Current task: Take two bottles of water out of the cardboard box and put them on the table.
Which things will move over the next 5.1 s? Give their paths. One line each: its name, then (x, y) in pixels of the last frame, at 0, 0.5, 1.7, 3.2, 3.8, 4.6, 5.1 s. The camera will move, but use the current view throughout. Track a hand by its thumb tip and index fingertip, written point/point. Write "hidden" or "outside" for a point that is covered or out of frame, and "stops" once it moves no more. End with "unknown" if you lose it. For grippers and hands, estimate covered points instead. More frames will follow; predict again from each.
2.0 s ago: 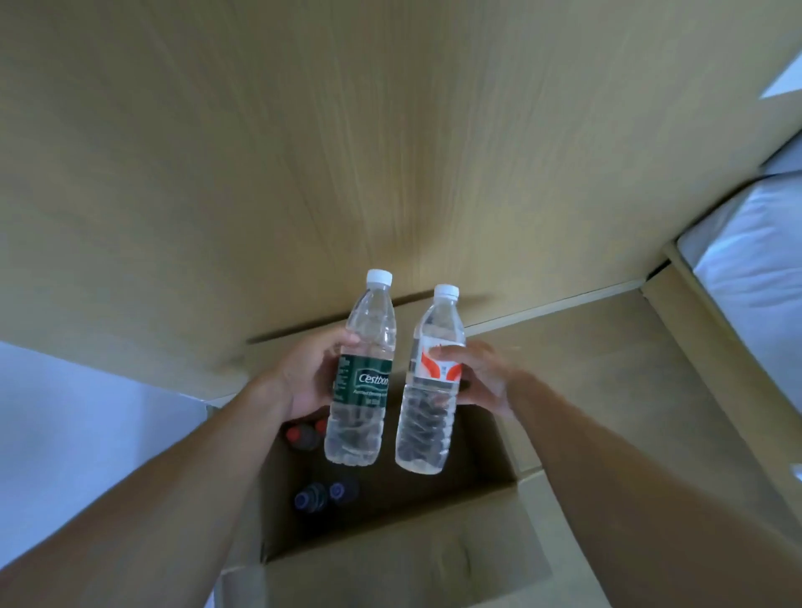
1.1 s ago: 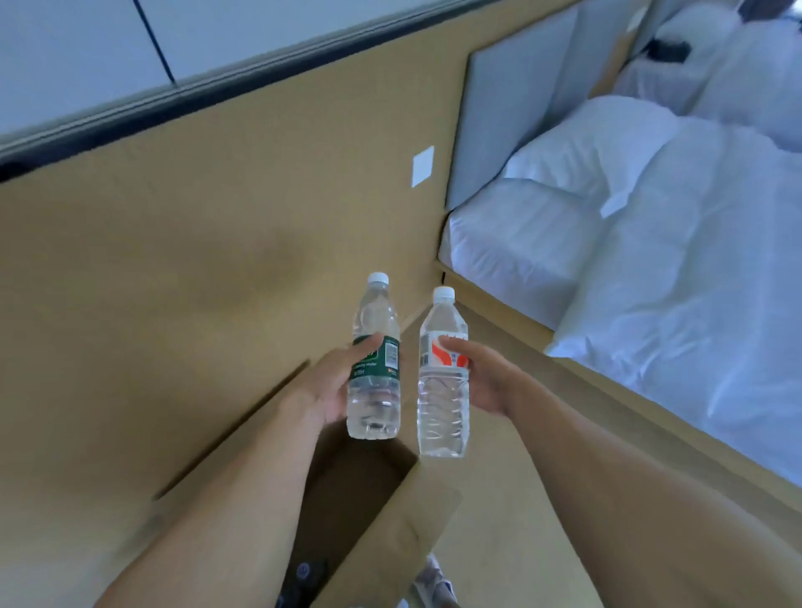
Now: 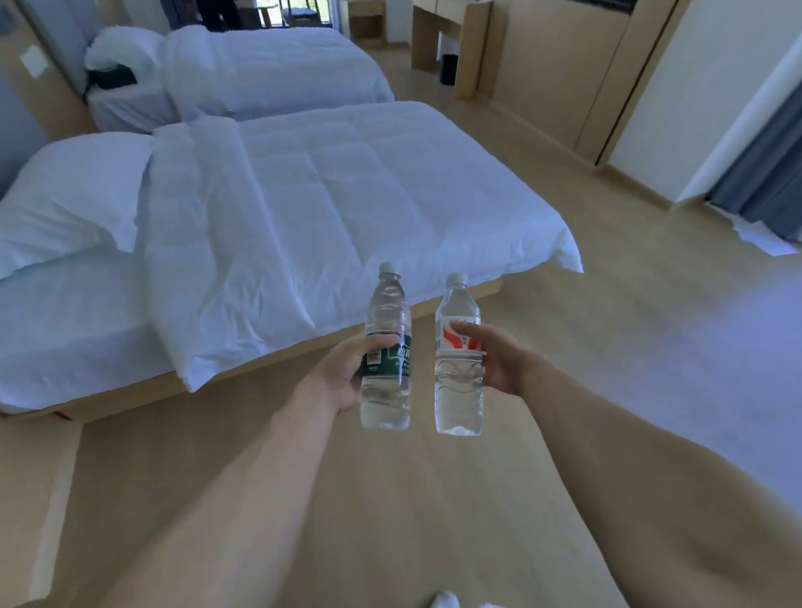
green-label water bottle: (386, 352) (557, 315) (709, 198) (661, 105) (634, 72) (570, 49) (535, 42)
white-capped water bottle with red and white label: (459, 359) (612, 348) (749, 218) (695, 105) (656, 74) (588, 46) (552, 41)
left hand: (402, 348)/(406, 346) (582, 300)/(574, 318) (727, 194)/(723, 201) (674, 97)/(662, 105) (643, 66)/(632, 73) (575, 46)/(569, 48) (540, 38)/(534, 41)
right hand: (446, 331)/(440, 339) (612, 318)/(596, 329) (749, 198)/(735, 206) (693, 93)/(685, 105) (655, 67)/(648, 74) (588, 39)/(581, 44) (552, 34)/(546, 41)

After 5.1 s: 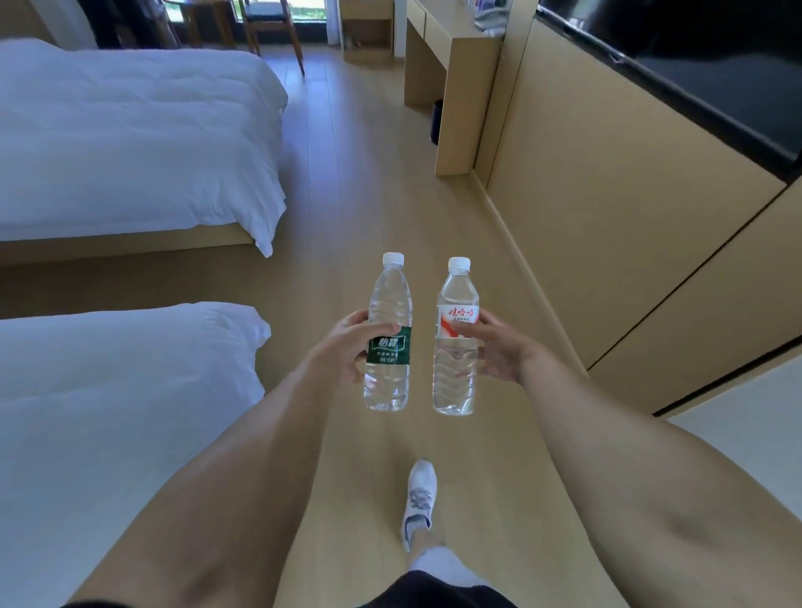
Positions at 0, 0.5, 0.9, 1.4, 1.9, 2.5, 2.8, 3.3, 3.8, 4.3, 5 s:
green-label water bottle: (388, 337) (381, 213) (371, 162) (353, 104) (351, 68) (357, 36) (358, 21) (363, 6) outside outside outside
white-capped water bottle with red and white label: (456, 340) (431, 211) (410, 162) (388, 99) (380, 70) (379, 37) (378, 23) (380, 12) outside outside outside
left hand: (401, 333)/(395, 321) (388, 207)/(383, 205) (377, 157)/(374, 157) (358, 99)/(356, 100) (355, 62)/(352, 65) (361, 30)/(358, 33) (361, 16)/(360, 19) (365, 2)/(366, 4) outside outside outside
right hand: (449, 331)/(447, 316) (425, 199)/(422, 203) (404, 151)/(406, 156) (381, 86)/(386, 98) (375, 60)/(377, 68) (375, 29)/(377, 34) (373, 14)/(377, 22) (376, 3)/(380, 11) outside outside outside

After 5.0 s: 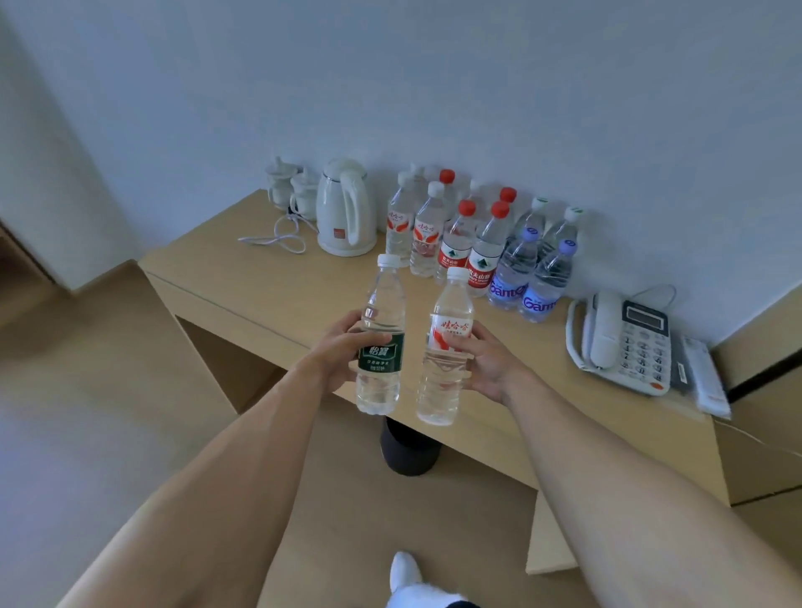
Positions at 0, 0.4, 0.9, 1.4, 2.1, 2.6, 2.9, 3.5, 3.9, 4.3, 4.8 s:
green-label water bottle: (381, 340) (352, 275) (354, 240) (368, 231) (370, 230) (371, 223) (377, 215) (374, 209) stops
white-capped water bottle with red and white label: (446, 350) (404, 289) (399, 264) (407, 249) (406, 251) (404, 248) (405, 250) (412, 240) stops
left hand: (389, 343)/(386, 319) (362, 287)/(362, 269) (356, 268)/(369, 244) (366, 263)/(384, 235) (376, 257)/(386, 232) (382, 236)/(386, 218) (388, 228)/(387, 212) (390, 225)/(386, 204) stops
right hand: (438, 341)/(441, 327) (398, 286)/(405, 272) (391, 271)/(407, 254) (399, 264)/(423, 241) (402, 265)/(427, 238) (406, 260)/(422, 229) (407, 260)/(424, 228) (414, 249)/(433, 221) (416, 242)/(432, 218) stops

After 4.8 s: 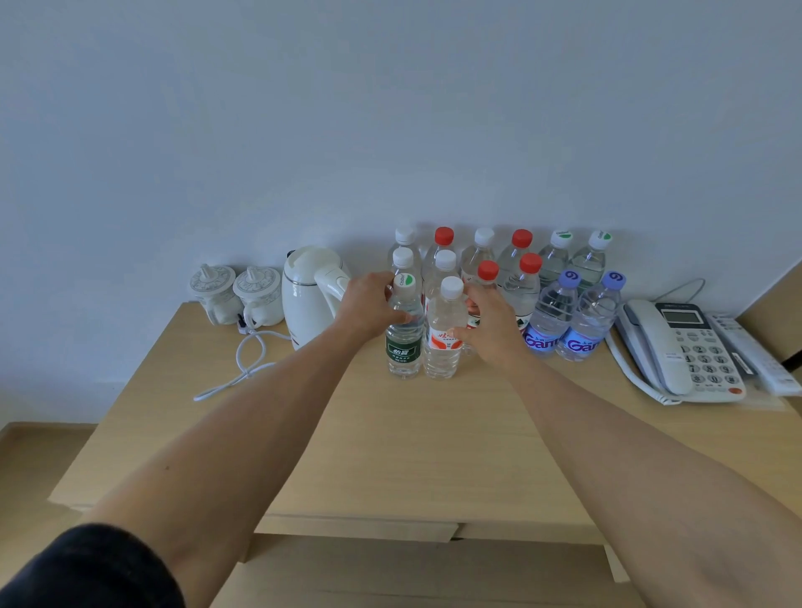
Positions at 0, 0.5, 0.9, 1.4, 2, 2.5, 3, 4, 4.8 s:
left hand: (411, 318)/(398, 298) (393, 304)/(396, 279) (401, 236)/(394, 218) (511, 247)/(503, 224) (801, 418)/(789, 383) outside outside outside unknown
right hand: (449, 333)/(456, 290) (464, 316)/(456, 274) (490, 277)/(489, 256) (571, 287)/(586, 259) outside outside unknown

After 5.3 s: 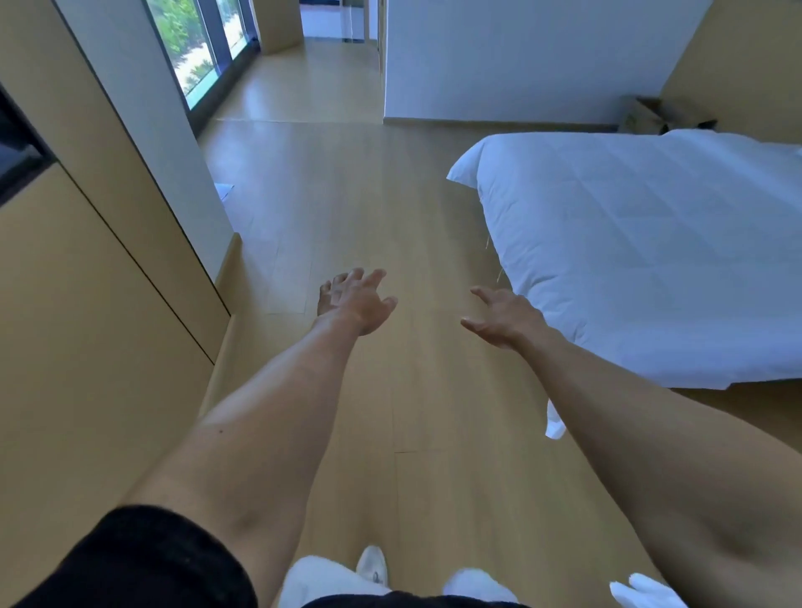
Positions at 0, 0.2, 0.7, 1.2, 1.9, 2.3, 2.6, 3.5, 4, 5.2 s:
left hand: (392, 295)/(381, 272) (383, 250)/(375, 233) (389, 180)/(376, 168) (383, 125)/(377, 120) (371, 83)/(369, 75) (369, 68)/(367, 61) (372, 51)/(369, 45) (402, 34)/(403, 30) (441, 28)/(444, 24) (540, 27)/(547, 25)
right hand: (462, 316)/(474, 287) (442, 269)/(452, 247) (426, 189)/(431, 175) (421, 136)/(422, 127) (407, 86)/(412, 81) (401, 77)/(406, 72) (400, 63)/(405, 60) (417, 40)/(426, 38) (454, 39)/(464, 35) (547, 34)/(558, 33)

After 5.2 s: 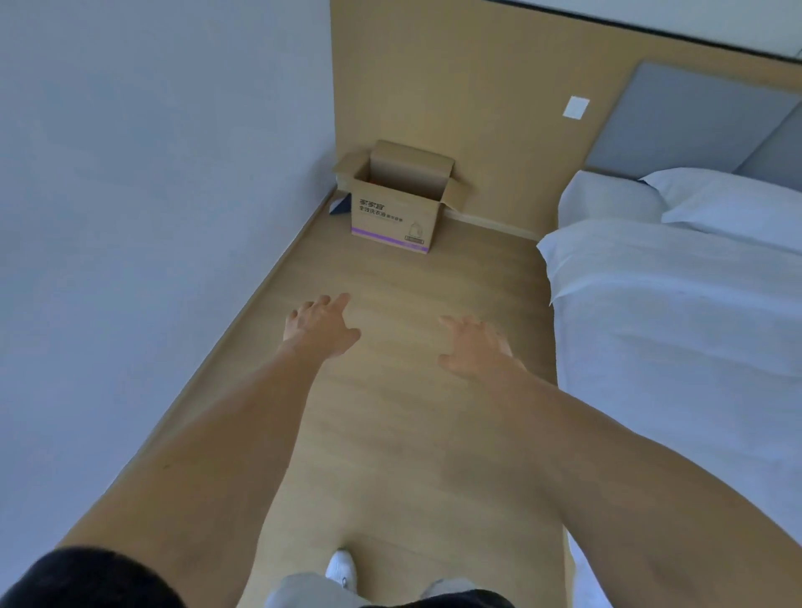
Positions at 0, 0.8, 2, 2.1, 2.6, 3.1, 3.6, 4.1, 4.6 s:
left hand: (356, 330)/(346, 296) (389, 190)/(379, 177) (391, 103)/(389, 96) (392, 103)/(390, 97) (394, 109)/(394, 105) (384, 146)/(384, 141) (377, 176)/(378, 172) (370, 198)/(375, 196) (369, 201)/(370, 203)
right hand: (441, 357)/(443, 319) (425, 202)/(429, 186) (416, 111)/(423, 107) (415, 110)/(422, 106) (407, 115)/(413, 113) (399, 146)/(404, 145) (388, 178)/(393, 177) (381, 199)/(385, 198) (376, 206)/(376, 207)

